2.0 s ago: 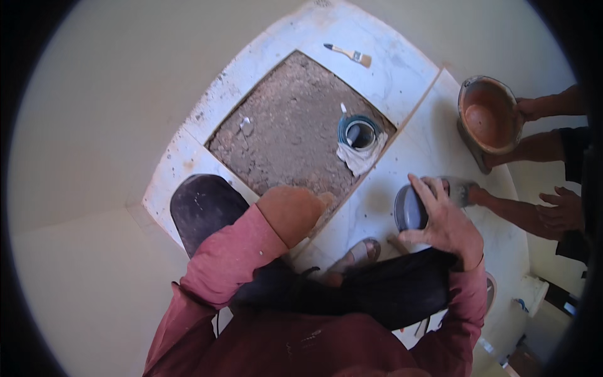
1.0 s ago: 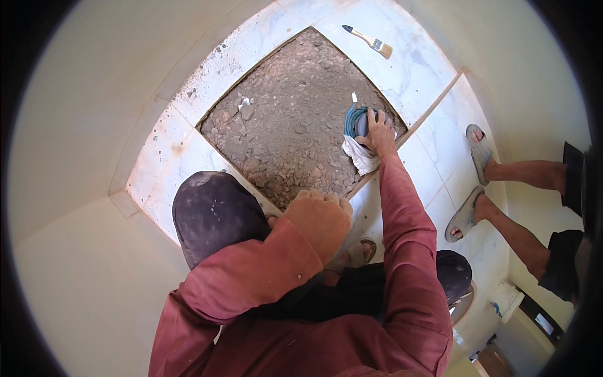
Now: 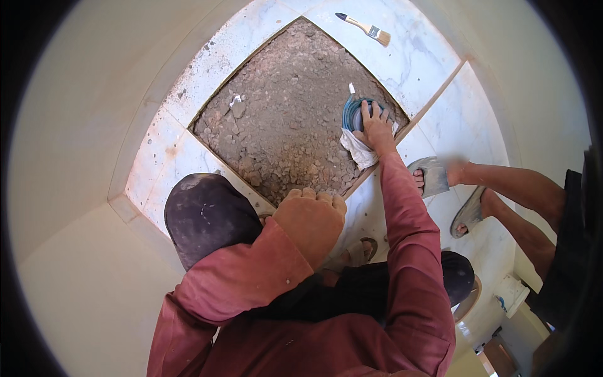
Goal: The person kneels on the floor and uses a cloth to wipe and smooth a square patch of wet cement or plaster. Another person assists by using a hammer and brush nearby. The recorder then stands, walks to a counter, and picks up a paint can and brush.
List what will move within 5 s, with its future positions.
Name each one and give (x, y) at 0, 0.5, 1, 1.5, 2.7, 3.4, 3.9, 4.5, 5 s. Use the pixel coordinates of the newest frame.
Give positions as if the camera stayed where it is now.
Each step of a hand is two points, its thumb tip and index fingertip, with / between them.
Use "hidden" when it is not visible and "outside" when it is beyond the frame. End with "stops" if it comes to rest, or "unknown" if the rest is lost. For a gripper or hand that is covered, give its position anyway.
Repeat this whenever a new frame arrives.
left hand: (327, 236)/(325, 206) (329, 226)/(335, 200) (326, 234)/(329, 206) (320, 222)/(324, 195) (319, 221)/(321, 195) (321, 206)/(322, 186) (342, 113)/(334, 110) (349, 120)/(343, 111) (350, 120)/(343, 111)

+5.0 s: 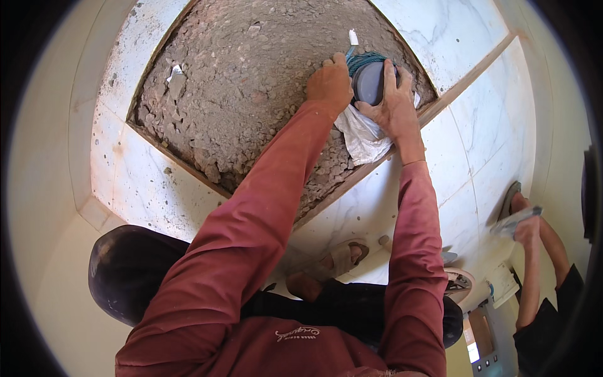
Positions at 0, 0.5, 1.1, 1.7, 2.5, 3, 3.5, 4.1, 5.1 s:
left hand: (349, 80)/(340, 67) (331, 69)/(335, 69) (354, 83)/(345, 78) (349, 80)/(338, 67) (360, 91)/(351, 92) (361, 91)/(352, 90) (318, 76)/(324, 76) (363, 86)/(356, 76) (334, 79)/(335, 69)
right hand: (361, 104)/(389, 61) (359, 102)/(386, 61) (364, 101)/(386, 59) (362, 103)/(384, 60) (345, 21)/(358, 36) (365, 41)/(371, 48) (364, 41)/(366, 42) (369, 72)/(395, 68) (353, 90)/(385, 60)

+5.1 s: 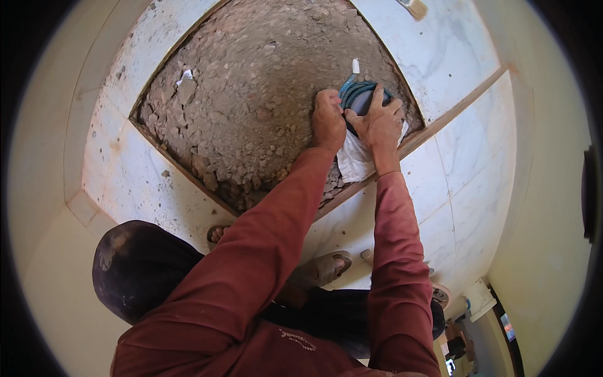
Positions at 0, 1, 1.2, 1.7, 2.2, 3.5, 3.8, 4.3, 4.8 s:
left hand: (333, 102)/(335, 92) (354, 104)/(348, 103) (351, 101)/(345, 103) (350, 100)/(344, 100) (347, 108)/(345, 81) (343, 111)/(344, 79) (347, 114)/(346, 77) (341, 114)/(349, 87) (332, 108)/(337, 93)
right hand: (349, 114)/(381, 88) (356, 120)/(390, 92) (354, 116)/(391, 92) (352, 121)/(389, 92) (356, 124)/(387, 89) (354, 124)/(385, 86) (352, 125)/(386, 88) (347, 122)/(383, 90) (346, 118)/(386, 89)

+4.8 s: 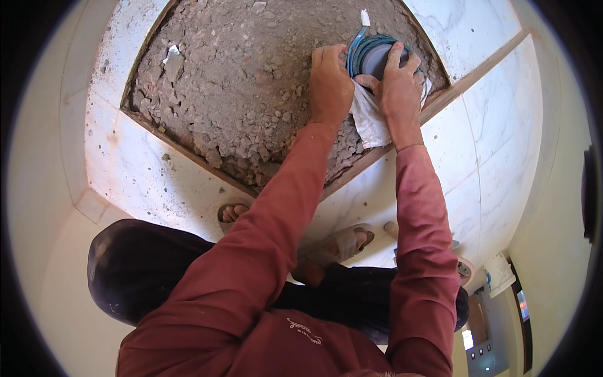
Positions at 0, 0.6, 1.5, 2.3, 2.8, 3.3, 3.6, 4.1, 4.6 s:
round gray pipe cap: (380, 63) (386, 70) (401, 64) (401, 64) (401, 64) (401, 64) (401, 64) (401, 64) (388, 69)
left hand: (341, 65)/(344, 48) (373, 82)/(351, 55) (345, 84)/(339, 62) (196, 10)/(169, 4) (200, 7)/(169, 2) unknown
right hand: (358, 75)/(401, 42) (410, 38)/(412, 28) (356, 27)/(362, 6) (418, 44)/(403, 56) (427, 27)/(405, 39) (362, 4)/(357, 11) (384, 16)/(378, 35) (419, 43)/(403, 55) (390, 69)/(391, 71)

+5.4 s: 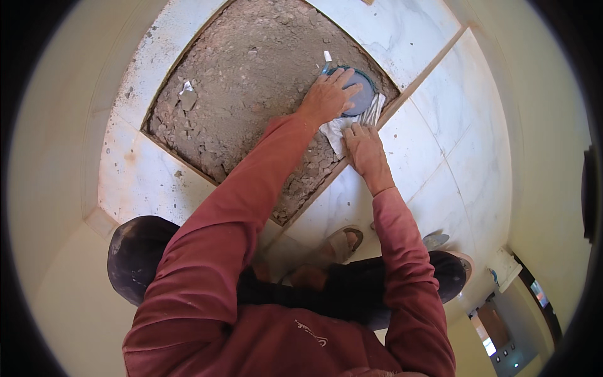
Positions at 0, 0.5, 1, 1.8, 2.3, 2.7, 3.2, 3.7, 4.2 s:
crumpled white cloth: (339, 134) (356, 128) (359, 131) (360, 131) (357, 134) (354, 131) (353, 131) (337, 129) (338, 104)
left hand: (351, 107)/(359, 90) (353, 107)/(365, 82) (351, 108)/(363, 80) (345, 108)/(364, 81) (342, 114)/(343, 75) (341, 115)/(345, 76) (343, 116)/(345, 74) (329, 87)/(345, 77) (339, 85)/(342, 81)
right hand: (342, 138)/(346, 133) (353, 116)/(368, 121) (366, 114)/(372, 121) (371, 95)/(370, 99) (354, 93)/(367, 91) (348, 89)/(367, 90) (364, 109)/(367, 99) (350, 148)/(351, 125) (357, 92)/(354, 87)

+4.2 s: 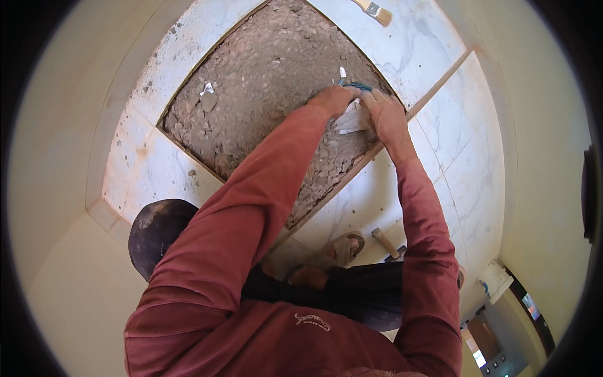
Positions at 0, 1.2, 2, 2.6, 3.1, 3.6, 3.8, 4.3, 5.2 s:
crumpled white cloth: (353, 118) (347, 96) (349, 97) (357, 98) (367, 105) (353, 94) (352, 97) (368, 98) (349, 102)
left hand: (350, 98)/(352, 95) (344, 99)/(348, 93) (346, 124)/(345, 88) (342, 122)/(343, 86) (333, 112)/(334, 81) (344, 122)/(341, 81) (349, 126)/(347, 84) (347, 116)/(350, 80) (349, 112)/(350, 82)
right hand: (369, 107)/(366, 102) (349, 92)/(360, 79) (354, 89)/(361, 83) (340, 88)/(347, 73) (339, 86)/(345, 72) (358, 104)/(374, 96) (357, 100)/(370, 96) (351, 96)/(361, 83) (356, 80)/(358, 81)

